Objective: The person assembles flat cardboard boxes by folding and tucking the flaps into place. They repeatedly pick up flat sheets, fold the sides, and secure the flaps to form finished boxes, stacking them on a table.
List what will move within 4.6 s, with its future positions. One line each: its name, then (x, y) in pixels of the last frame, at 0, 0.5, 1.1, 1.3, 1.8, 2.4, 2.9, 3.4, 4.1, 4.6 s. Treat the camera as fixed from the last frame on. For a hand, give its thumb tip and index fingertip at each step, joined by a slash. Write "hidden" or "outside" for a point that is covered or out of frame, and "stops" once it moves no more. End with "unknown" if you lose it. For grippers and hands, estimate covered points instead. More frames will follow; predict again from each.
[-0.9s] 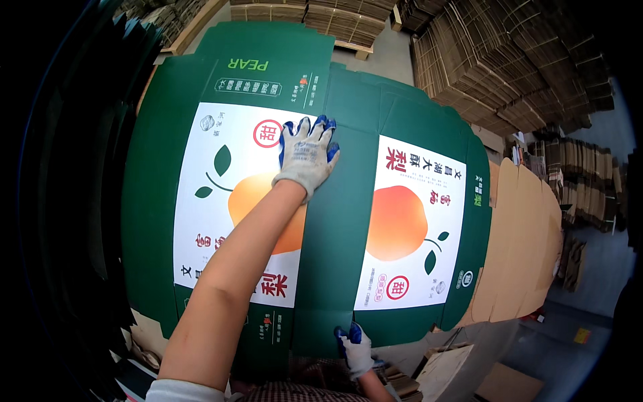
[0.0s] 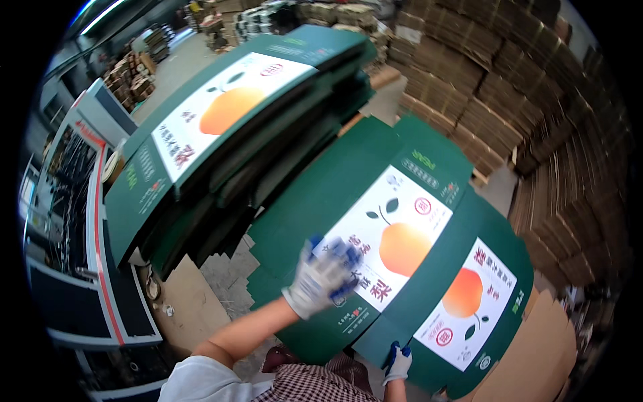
green pear-printed flat cardboard sheet: (219, 104) (219, 104) (219, 104) (219, 104) (219, 104) (219, 104) (215, 112) (221, 109) (295, 191) (384, 232)
left hand: (352, 303)/(356, 278) (259, 185)/(242, 158) (378, 328)/(381, 296) (379, 332)/(384, 300) (388, 329)/(388, 303) (209, 184)/(182, 161) (217, 188)/(208, 173) (211, 171)/(205, 165) (328, 314)/(326, 300) (354, 321)/(355, 287)
right hand: (394, 345)/(395, 344) (408, 339)/(418, 335) (389, 273)/(405, 254) (414, 230)/(430, 215) (417, 247)/(429, 231) (410, 298)/(409, 285) (344, 271)/(336, 249) (346, 277)/(337, 261) (343, 253)/(343, 241) (390, 267)/(399, 261)

